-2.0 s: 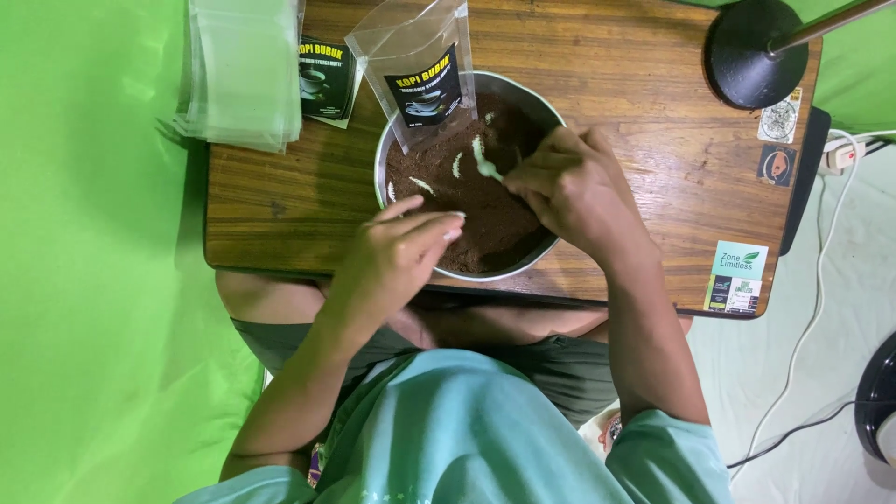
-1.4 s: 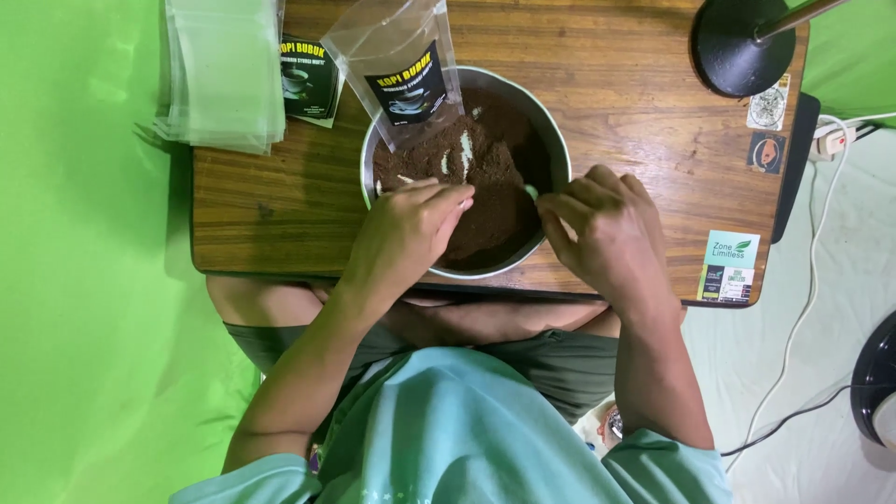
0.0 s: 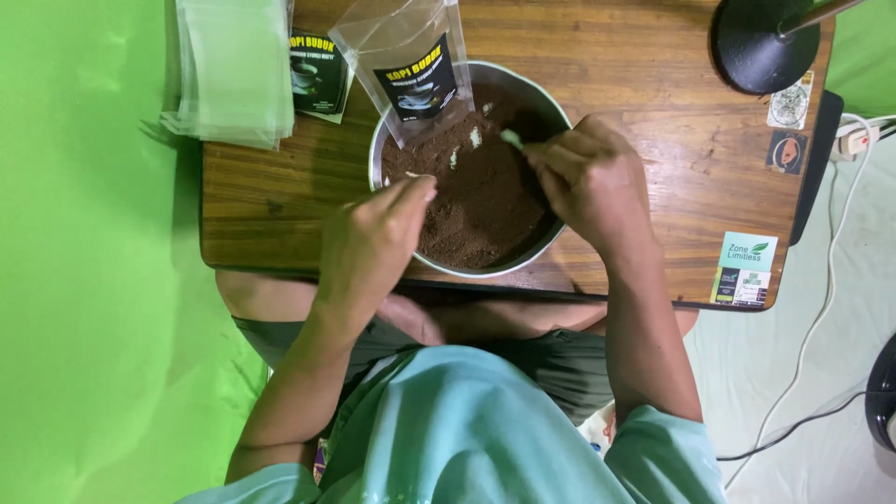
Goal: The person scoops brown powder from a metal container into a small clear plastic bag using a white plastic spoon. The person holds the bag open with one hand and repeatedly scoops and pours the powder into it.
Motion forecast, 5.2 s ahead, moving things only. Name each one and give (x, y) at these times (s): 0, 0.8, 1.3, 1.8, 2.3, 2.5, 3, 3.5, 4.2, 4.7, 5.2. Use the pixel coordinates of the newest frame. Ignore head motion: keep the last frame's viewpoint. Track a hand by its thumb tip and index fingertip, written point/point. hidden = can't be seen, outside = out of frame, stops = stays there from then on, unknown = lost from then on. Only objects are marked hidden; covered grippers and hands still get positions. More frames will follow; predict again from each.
white plastic spoon: (521, 144) (560, 191) (558, 190) (556, 190) (553, 189) (553, 189) (554, 189) (552, 189) (552, 189) (510, 135) (544, 187)
white plastic spoon: hidden (554, 127) (549, 121) (554, 125) (562, 141) (561, 142) (570, 143) (561, 139) (561, 155) stops
left hand: (420, 194)/(435, 182) (553, 127)/(551, 138) (550, 116)/(546, 94) (554, 104)/(561, 92) (568, 115)/(590, 100) (568, 119)/(590, 98) (576, 112)/(591, 114) (581, 118)/(592, 118) (581, 134)/(592, 135) (407, 140)/(424, 148) (450, 97)/outside
right hand: (544, 159)/(537, 161) (581, 197)/(573, 195) (576, 200)/(575, 188) (574, 201)/(572, 185) (572, 200)/(571, 184) (572, 200)/(571, 185) (572, 200)/(570, 186) (572, 199)/(570, 185) (573, 200)/(572, 184) (536, 144)/(529, 146) (566, 203)/(566, 188)

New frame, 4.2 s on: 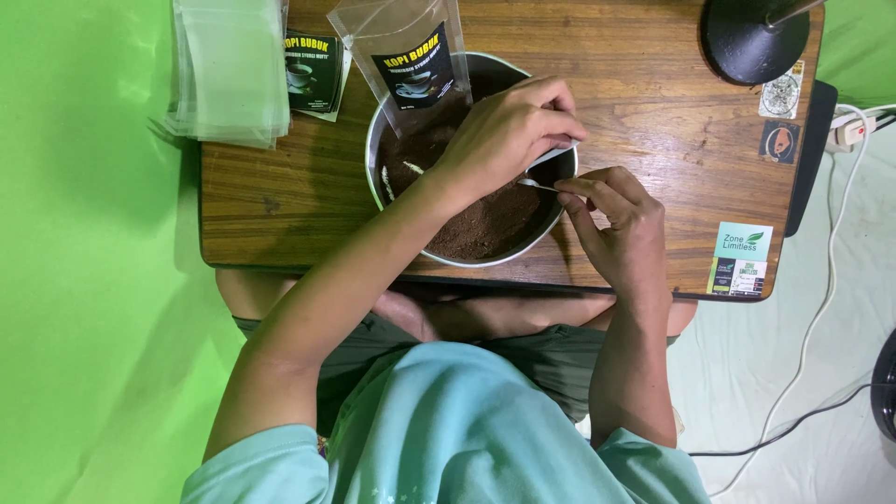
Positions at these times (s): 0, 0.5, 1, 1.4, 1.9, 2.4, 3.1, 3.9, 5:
white plastic spoon: (543, 188) (500, 135) (535, 186) (531, 198) (544, 177) (513, 160) (507, 208) (578, 138) (523, 186)
clear plastic pouch with black label: (406, 59) (406, 59) (406, 59) (431, 57) (473, 117) (460, 142) (435, 150) (450, 141) (456, 146)
left hand: (570, 133)/(582, 133) (395, 140)/(413, 149) (438, 97)/outside (450, 96)/outside (449, 148)/(507, 47) (476, 182)/(509, 96) (468, 220)/(441, 88) (469, 214)/(458, 83) (465, 197)/(462, 96)
right hand: (564, 198)/(562, 182) (526, 143)/(519, 146) (557, 201)/(556, 186) (551, 209)/(552, 195) (564, 178)/(563, 179) (536, 160)/(530, 157) (522, 203)/(522, 188) (626, 137)/(634, 128) (557, 183)/(547, 183)

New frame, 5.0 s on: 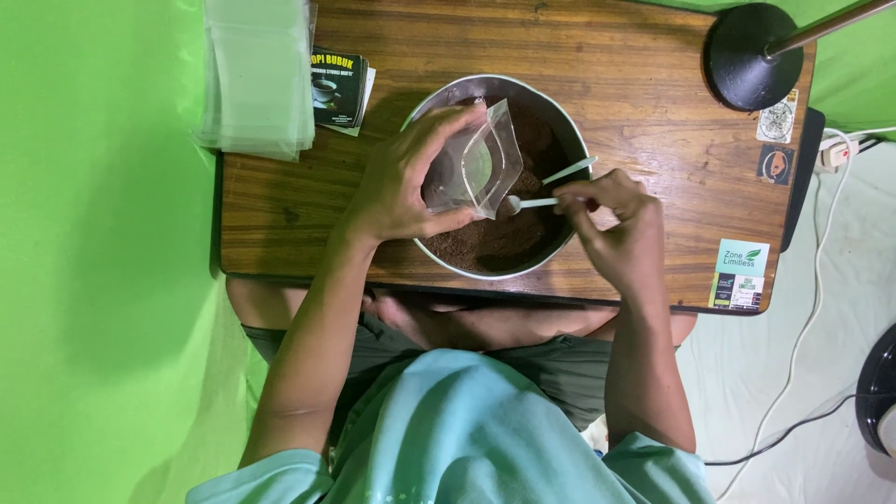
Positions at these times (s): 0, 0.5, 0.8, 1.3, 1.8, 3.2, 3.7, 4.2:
white plastic spoon: (535, 203) (543, 155) (596, 161) (544, 197) (573, 185) (521, 191) (571, 129) (523, 172)
clear plastic pouch with black label: (476, 164) (475, 167) (473, 165) (470, 164) (473, 162) (477, 149) stops
left hand: (481, 213)/(481, 117) (487, 217)/(482, 116) (481, 213)/(481, 116) (480, 210)/(483, 116) (479, 212)/(484, 117) (485, 193)/(478, 103) (486, 194)/(479, 95) (485, 188)/(482, 97)
right hand: (568, 200)/(558, 201) (597, 156)/(585, 154) (633, 172)/(633, 171) (569, 196)/(565, 197) (613, 184)/(607, 183) (554, 180)/(540, 178) (631, 122)/(611, 121) (562, 159)/(546, 158)

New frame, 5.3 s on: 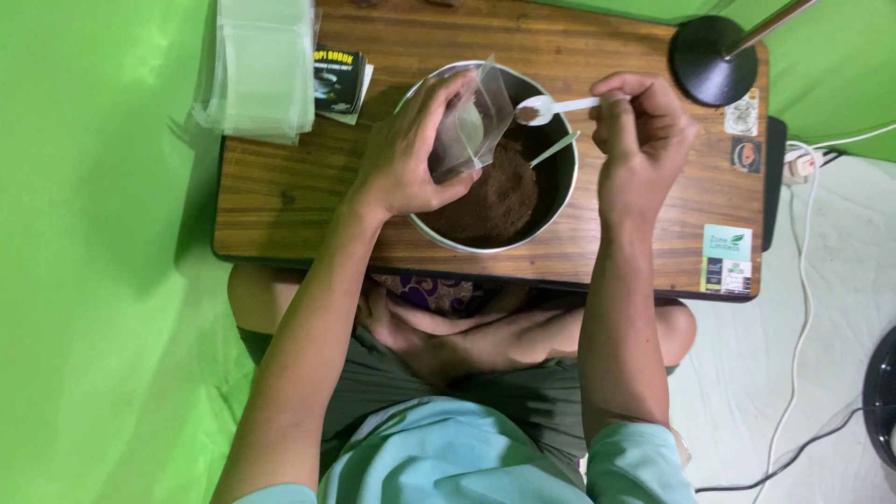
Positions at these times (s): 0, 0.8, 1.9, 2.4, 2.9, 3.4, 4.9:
white plastic spoon: (563, 106) (561, 154) (561, 190) (526, 182) (536, 210) (548, 202) (525, 213)
clear plastic pouch with black label: (470, 123) (485, 145) (478, 188) (479, 181) stops
left hand: (477, 174)/(469, 78) (479, 190)/(497, 96) (464, 225)/(487, 141) (472, 224)/(484, 135) (472, 222)/(481, 138) (472, 220)/(480, 136) (487, 226)/(482, 143)
right hand: (605, 99)/(592, 93) (607, 160)/(595, 159) (593, 188)/(582, 185) (569, 187)/(553, 185) (566, 204)/(555, 204) (581, 195)/(574, 194) (552, 211)/(542, 208)

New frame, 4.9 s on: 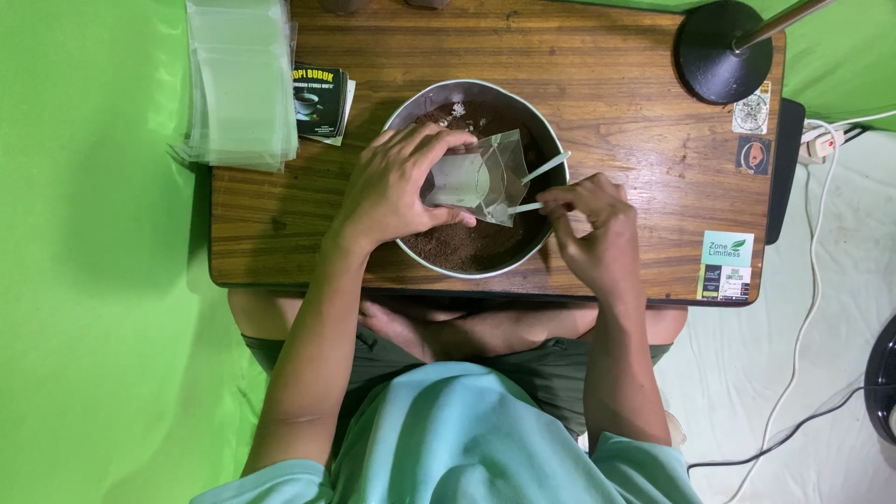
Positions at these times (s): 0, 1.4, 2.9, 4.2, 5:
white plastic spoon: (522, 209) (517, 206) (524, 207) (563, 208) (578, 204)
right hand: (552, 205)/(541, 203) (542, 200)/(535, 200) (546, 207)/(545, 202) (598, 206)/(595, 206) (616, 200)/(617, 196)

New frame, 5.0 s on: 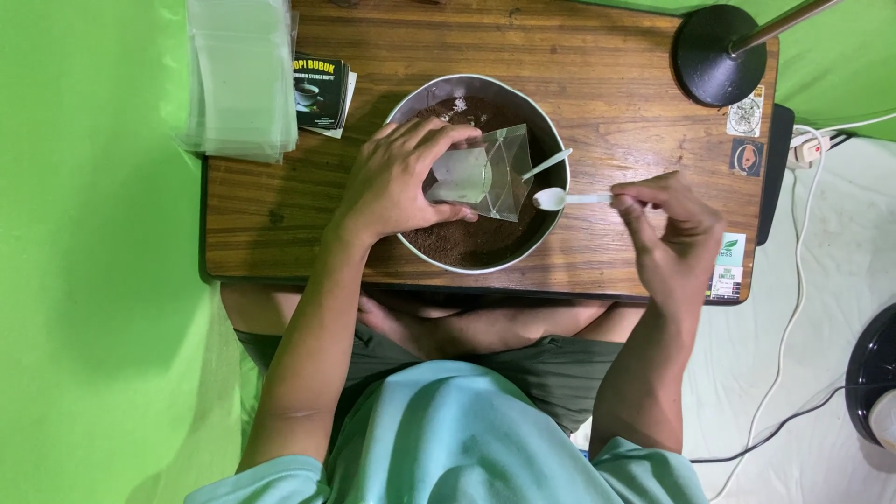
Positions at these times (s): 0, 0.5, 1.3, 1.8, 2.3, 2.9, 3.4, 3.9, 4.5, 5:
white plastic spoon: (578, 199) (556, 170) (543, 197) (521, 175) (551, 205) (559, 196) (514, 174) (551, 195) (562, 185) (553, 165)
right hand: (616, 195)/(618, 191) (605, 177)/(595, 184) (578, 190)/(574, 191) (566, 180)/(560, 175) (588, 204)/(584, 202) (594, 192)/(593, 193) (560, 174)/(550, 173) (584, 192)/(581, 191) (594, 183)/(596, 181) (597, 165)/(593, 167)

